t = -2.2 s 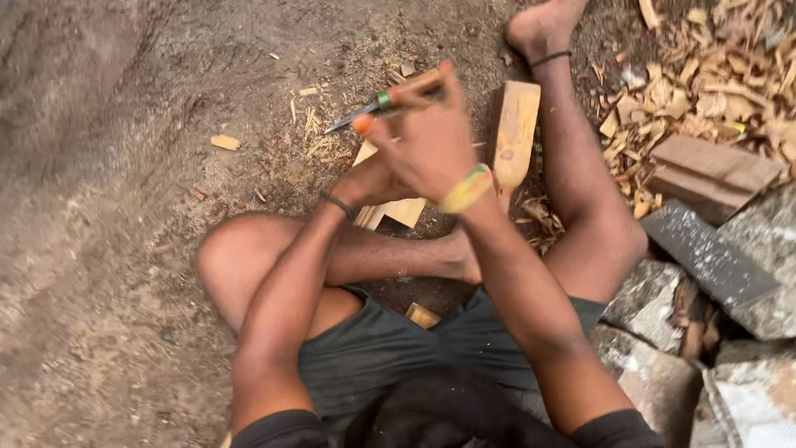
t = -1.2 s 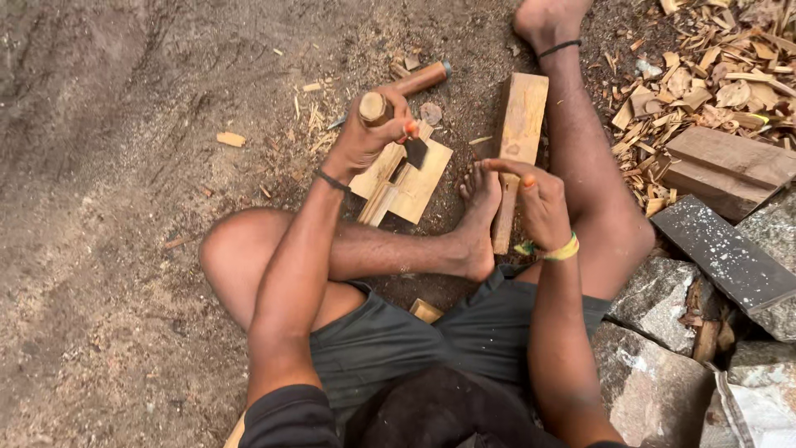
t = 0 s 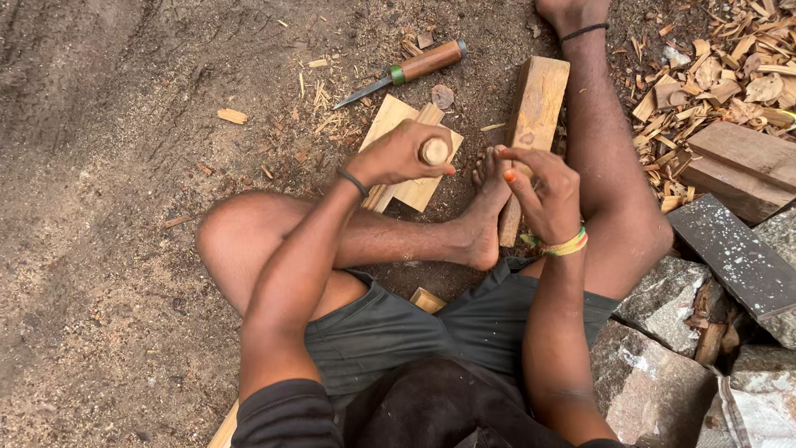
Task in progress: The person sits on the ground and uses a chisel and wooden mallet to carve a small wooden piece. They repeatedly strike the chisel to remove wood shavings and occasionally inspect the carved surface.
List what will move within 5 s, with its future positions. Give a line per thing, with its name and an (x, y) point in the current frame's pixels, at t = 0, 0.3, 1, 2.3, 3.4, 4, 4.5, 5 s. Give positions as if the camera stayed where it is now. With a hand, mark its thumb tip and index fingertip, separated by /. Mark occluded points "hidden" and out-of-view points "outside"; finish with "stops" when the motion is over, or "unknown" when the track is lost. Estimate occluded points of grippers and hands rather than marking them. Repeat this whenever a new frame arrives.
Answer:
wide flat chisel with light wooden handle: (430, 153) (432, 157) (426, 171) hidden (443, 149) (471, 132) (464, 137) (438, 128)
left hand: (452, 170)/(437, 157) (454, 181)/(442, 163) (439, 197)/(438, 174) (417, 168)/(419, 149) (472, 174)/(451, 157) (493, 157)/(478, 137) (483, 159)/(467, 140) (458, 147)/(453, 133)
right hand: (502, 169)/(506, 151) (490, 126)/(501, 100) (392, 121)/(419, 126) (351, 130)/(361, 118) (472, 176)/(465, 163) (487, 177)/(475, 170) (556, 151)/(529, 110) (441, 98)/(438, 96)

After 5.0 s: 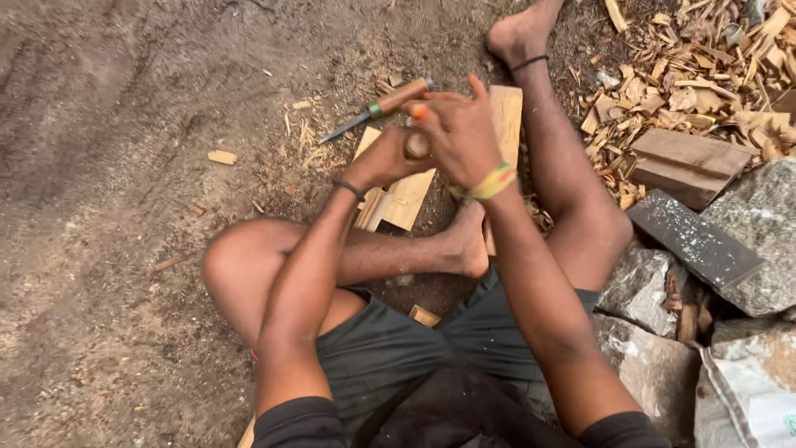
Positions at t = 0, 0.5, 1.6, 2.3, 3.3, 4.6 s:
wide flat chisel with light wooden handle: (415, 148) (426, 146) (444, 148) hidden hidden hidden
left hand: (435, 163)/(429, 152) (451, 161)/(435, 150) (458, 168)/(453, 147) (446, 172)/(443, 155) (435, 178)/(430, 157) (427, 177)/(426, 154)
right hand: (416, 110)/(413, 114) (469, 130)/(447, 121) (453, 117)/(435, 104) (408, 101)/(404, 90) (391, 113)/(401, 107) (357, 128)/(379, 125)

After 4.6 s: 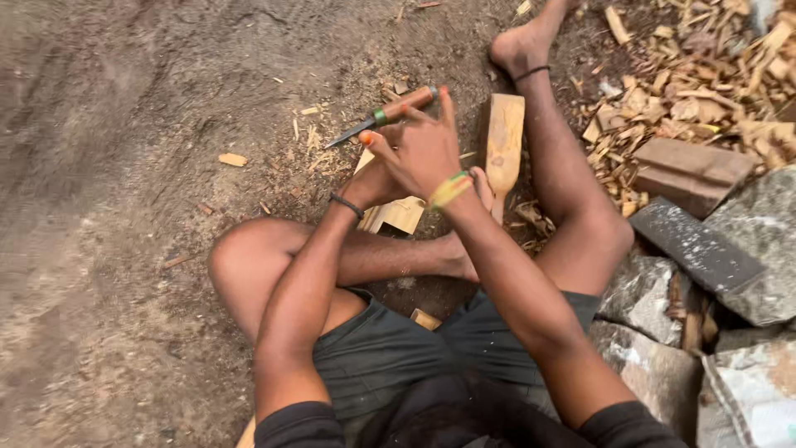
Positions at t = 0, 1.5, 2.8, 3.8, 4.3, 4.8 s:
wide flat chisel with light wooden handle: hidden (411, 175) (421, 165) (423, 160) (438, 148) (447, 156)
left hand: (428, 185)/(429, 163) (426, 182)/(420, 167) (443, 179)/(430, 165) (443, 177)/(434, 159) (454, 166)/(447, 146) (457, 168)/(446, 158)
right hand: (366, 132)/(386, 131) (406, 145)/(408, 134) (458, 130)/(448, 108) (440, 141)/(436, 118) (431, 136)/(425, 114) (456, 118)/(430, 98)

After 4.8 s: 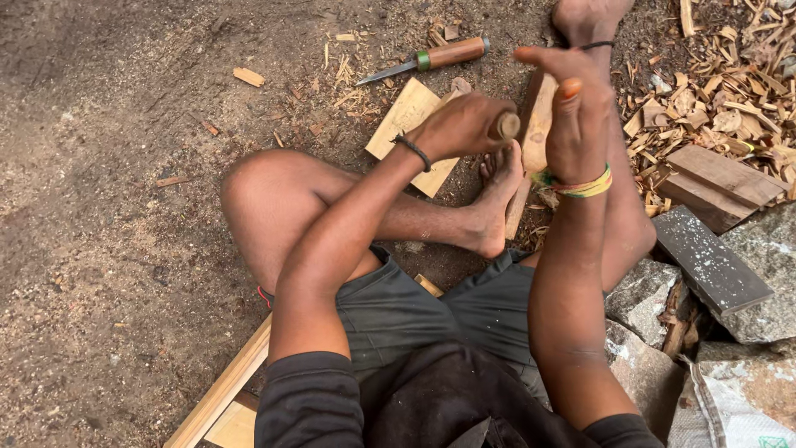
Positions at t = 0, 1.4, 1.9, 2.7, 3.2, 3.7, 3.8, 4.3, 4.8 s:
wide flat chisel with light wooden handle: (501, 127) hidden (486, 135) hidden hidden (433, 104) (392, 78) (379, 93) (361, 112)
narrow chisel with brown handle and green band: (424, 60) (424, 60) (424, 60) (424, 60) (424, 60) (424, 60) (424, 60) (424, 60) (447, 63)
left hand: (510, 142)/(500, 129) (504, 146)/(500, 132) (492, 156)/(492, 136) (460, 147)/(466, 124) (458, 159)/(457, 143) (460, 124)/(449, 112) (432, 84)/(413, 79) (393, 99)/(376, 72) (455, 77)/(456, 41)
right hand: (563, 89)/(524, 60) (491, 59)/(472, 81) (543, 76)/(500, 74) (441, 107)/(447, 93) (442, 112)/(445, 105) (510, 130)/(489, 116) (547, 124)/(521, 116) (544, 115)/(541, 108) (530, 119)/(532, 112)

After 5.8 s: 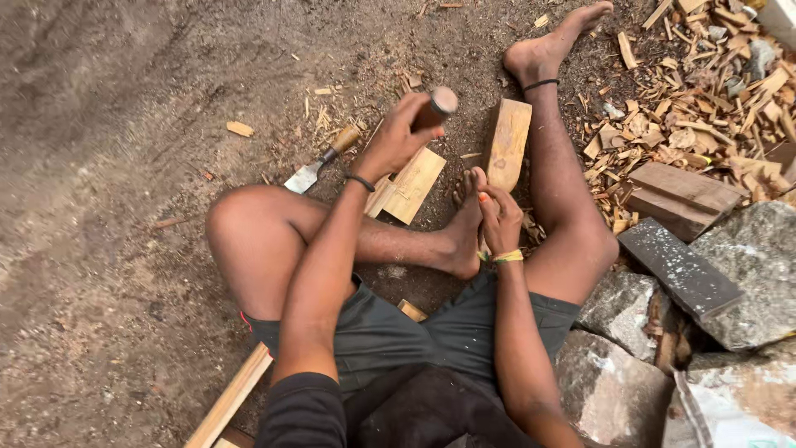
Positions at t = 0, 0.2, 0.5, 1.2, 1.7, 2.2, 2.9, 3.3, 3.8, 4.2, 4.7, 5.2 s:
narrow chisel with brown handle and green band: (427, 118) (434, 128) (453, 119) (488, 129) (495, 147) (479, 123) (471, 123) (473, 134) (483, 134) (468, 125) (467, 151) (464, 148)
left hand: (445, 128)/(434, 101) (457, 150)/(440, 108) (483, 136)/(464, 104) (511, 152)/(504, 121) (511, 168)/(510, 134) (501, 144)/(489, 116) (494, 143)/(478, 119) (498, 159)/(483, 130) (506, 160)/(494, 131) (491, 144)/(485, 115) (483, 168)/(480, 147) (474, 171)/(475, 138)
right hand: (484, 198)/(485, 191) (488, 199)/(489, 195) (490, 196)/(487, 193) (494, 194)/(490, 195) (495, 192)/(491, 193) (490, 193)/(487, 194) (499, 196)/(494, 197) (498, 196)/(494, 196) (493, 196)/(490, 197) (507, 196)/(503, 195) (632, 157)/(588, 137) (474, 95)/(457, 110)

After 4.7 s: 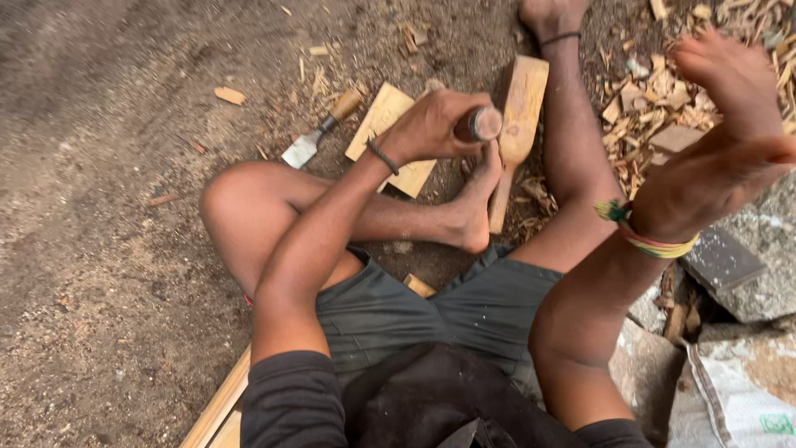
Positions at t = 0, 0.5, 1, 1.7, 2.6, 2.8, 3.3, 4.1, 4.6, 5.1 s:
left hand: (488, 146)/(484, 123) (478, 149)/(478, 113) (471, 147)/(465, 124) (465, 116)/(455, 105) (482, 133)/(480, 97) (472, 137)/(469, 108) (464, 132)/(458, 116) (462, 128)/(458, 108) (468, 126)/(462, 112) (456, 129)/(446, 113)
right hand: (657, 135)/(605, 111) (479, 70)/(459, 86) (436, 68)/(446, 85) (439, 41)/(431, 57) (461, 96)/(461, 74) (452, 82)/(453, 83) (432, 79)/(437, 82) (433, 77)/(439, 86) (438, 74)/(447, 89) (431, 81)/(443, 94)

